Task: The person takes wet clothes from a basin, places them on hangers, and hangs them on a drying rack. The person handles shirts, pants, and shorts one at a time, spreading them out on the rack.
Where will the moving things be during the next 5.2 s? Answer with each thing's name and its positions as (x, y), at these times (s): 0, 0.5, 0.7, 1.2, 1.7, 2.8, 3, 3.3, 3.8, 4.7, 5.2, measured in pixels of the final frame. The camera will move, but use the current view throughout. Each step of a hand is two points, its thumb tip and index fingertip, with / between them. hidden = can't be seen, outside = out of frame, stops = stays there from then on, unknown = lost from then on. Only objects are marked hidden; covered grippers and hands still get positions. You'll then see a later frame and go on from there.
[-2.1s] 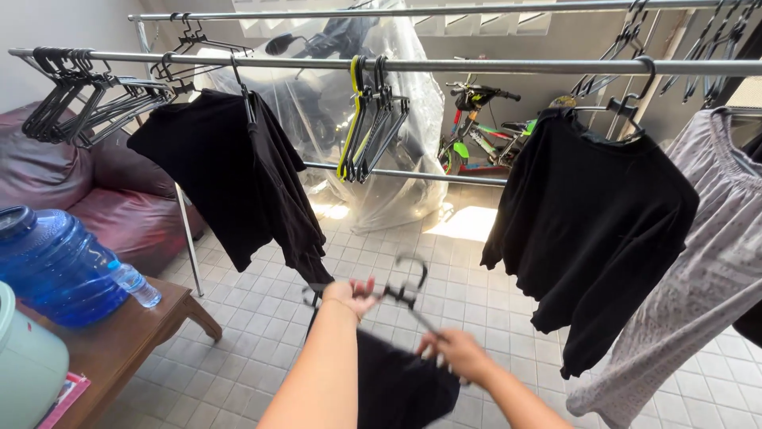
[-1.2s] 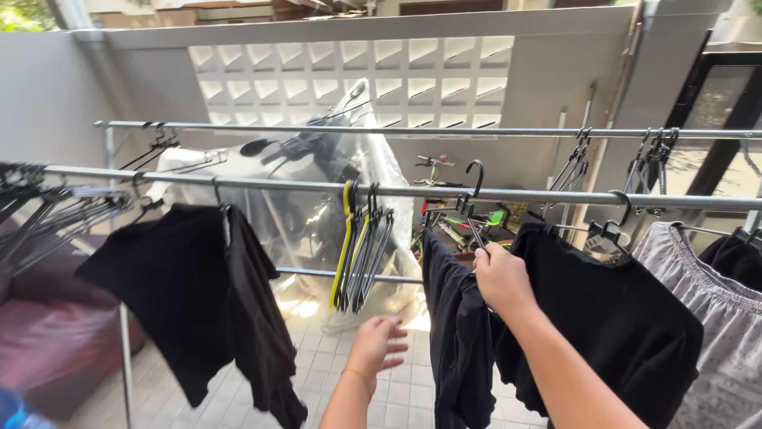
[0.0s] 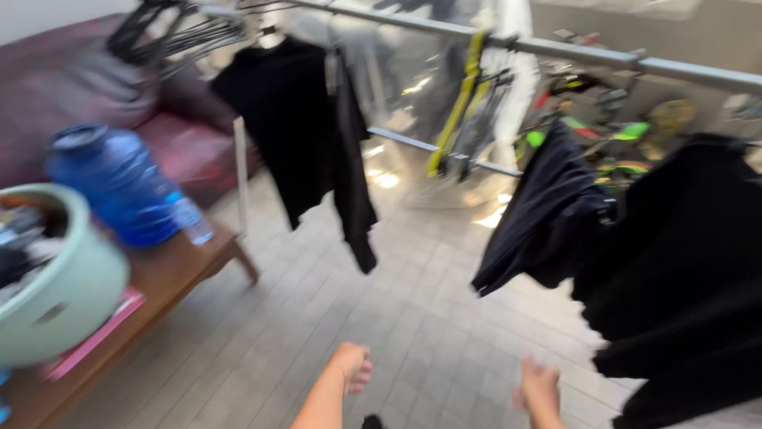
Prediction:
gray shorts: hidden outside outside outside (31, 296) outside outside (4, 122) (146, 103) (112, 118) (157, 112)
black plastic hanger: hidden hidden hidden hidden hidden hidden hidden hidden hidden (204, 22) (253, 29)
left hand: (368, 350)/(370, 355) outside outside outside outside outside outside (10, 98)/(17, 89) (131, 70)/(153, 64) (88, 108)/(122, 92) (139, 107)/(166, 89)
right hand: (537, 351)/(544, 366) (347, 360)/(354, 370) (226, 359)/(236, 340) (89, 302)/(98, 292) (76, 274)/(82, 273) outside outside/(2, 117) (40, 102)/(47, 89) (157, 64)/(171, 59) (202, 49)/(204, 48) (251, 44)/(250, 48)

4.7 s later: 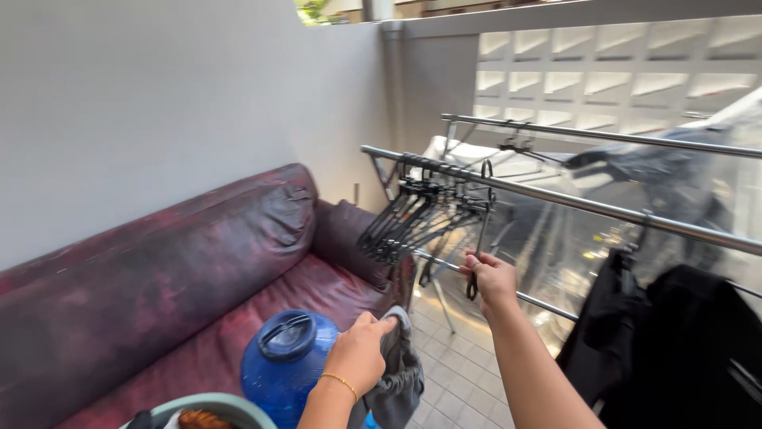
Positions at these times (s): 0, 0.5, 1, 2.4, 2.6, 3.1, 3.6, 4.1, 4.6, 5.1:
gray shorts: (396, 372) (472, 379) (404, 396) outside outside outside (486, 314) (526, 260) stops
black plastic hanger: (482, 226) (551, 239) (496, 386) (364, 372) (384, 408) (465, 384) (506, 231) (524, 222) stops
left hand: (362, 351)/(396, 321) (435, 359)/(461, 327) (376, 391)/(421, 361) (321, 324)/(338, 313) (340, 337)/(349, 295) (413, 357)/(425, 358) (491, 261)/(496, 245) (500, 265)/(479, 242) outside outside
right hand: (471, 255)/(471, 253) (547, 258)/(542, 261) (491, 418)/(517, 380) (422, 349)/(404, 337) (447, 369)/(420, 347) (457, 371)/(478, 374) (544, 290)/(553, 277) (517, 289)/(518, 293) outside outside

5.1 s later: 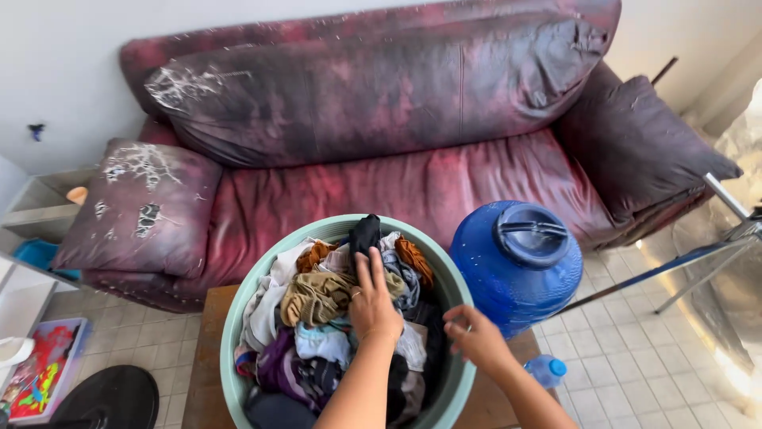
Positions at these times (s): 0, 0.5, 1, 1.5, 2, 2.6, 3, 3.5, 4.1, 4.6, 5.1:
rust brown shorts: (412, 256) (409, 260) (403, 192) (732, 245) outside outside outside outside (748, 415) outside outside
black garment: (367, 244) (395, 384) hidden hidden hidden hidden hidden hidden hidden hidden hidden
left hand: (387, 310)/(368, 251) (401, 396)/(393, 404) (379, 257)/(385, 215) (590, 375)/(595, 280) (732, 364)/(754, 323) (666, 304)/(626, 280) (570, 295)/(561, 276) (718, 307)/(723, 274) (707, 320)/(729, 295) outside outside
right hand: (447, 329)/(445, 324) (400, 278)/(422, 258) (415, 119)/(401, 150) outside outside outside outside outside outside outside unknown

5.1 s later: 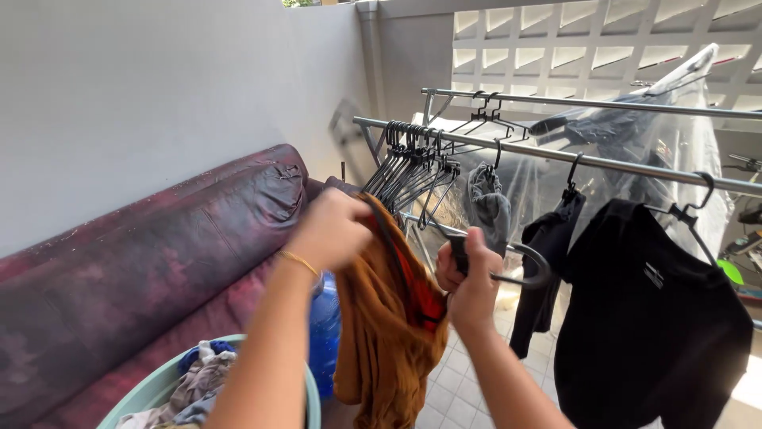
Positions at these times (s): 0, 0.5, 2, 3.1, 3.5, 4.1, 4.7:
rust brown shorts: (387, 322) (466, 384) (744, 325) hidden hidden hidden hidden
black plastic hanger: (452, 244) (469, 274) outside hidden hidden hidden hidden
mauve garment: (200, 381) (200, 381) (200, 381) (200, 381) (200, 381) (198, 381) (267, 408)
left hand: (352, 240)/(362, 239) (419, 306)/(407, 302) (682, 341)/(676, 331) outside outside outside outside/(239, 422)
right hand: (498, 232)/(455, 262) (446, 261)/(457, 292) outside outside/(315, 414) (306, 402)/(301, 396) (221, 395)/(252, 358) (301, 421)/(305, 406)

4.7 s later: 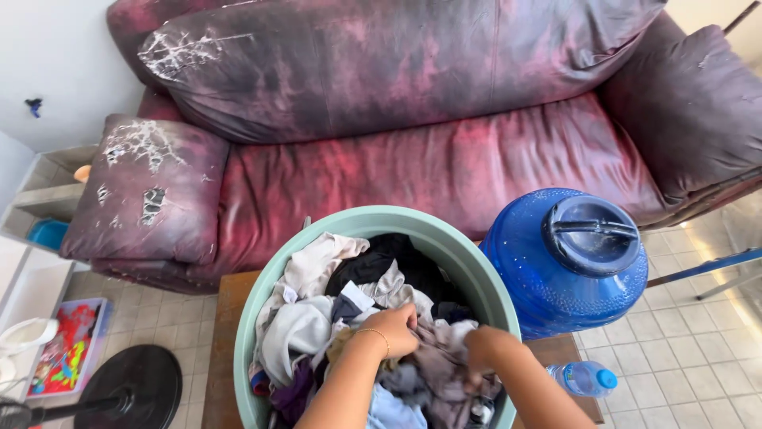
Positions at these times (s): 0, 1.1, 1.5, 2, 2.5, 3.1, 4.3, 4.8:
navy and white striped shirt: (349, 304) (349, 304) (337, 331) (323, 345) (383, 426) outside outside outside
khaki garment: (345, 346) (354, 403) (372, 387) stops
left hand: (398, 342)/(409, 330) (396, 374)/(389, 363) (320, 315)/(306, 299) (360, 335)/(337, 290) (334, 291)/(321, 200) (358, 393)/(315, 321) (713, 295)/(749, 256) outside
right hand: (466, 387)/(477, 363) (376, 295)/(375, 277) (353, 323)/(362, 282) (343, 264)/(356, 257) (504, 196)/(499, 144) outside/(752, 265) outside outside

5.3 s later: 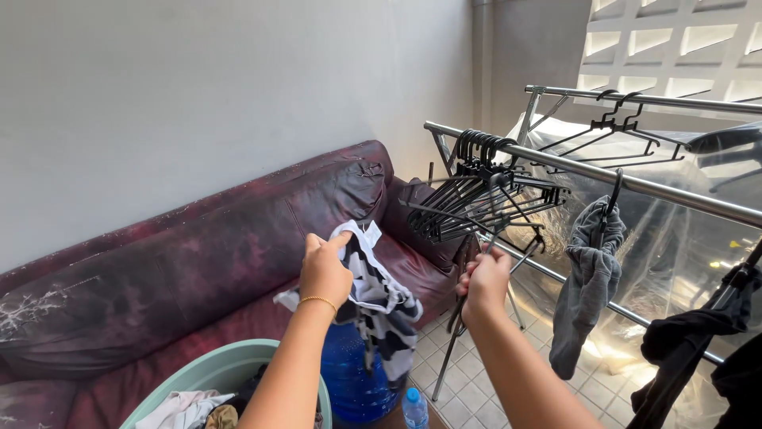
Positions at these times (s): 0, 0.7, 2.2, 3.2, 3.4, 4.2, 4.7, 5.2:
navy and white striped shirt: (375, 304) (350, 360) outside outside outside outside outside outside
black plastic hanger: (482, 232) (466, 315) outside outside (89, 363) outside (125, 408) (302, 315)
left hand: (336, 267)/(349, 236) (311, 290)/(317, 261) outside outside outside outside outside (293, 348)/(300, 324)
right hand: (485, 253)/(485, 247) (469, 346)/(454, 372) (68, 261)/(94, 326) outside unknown

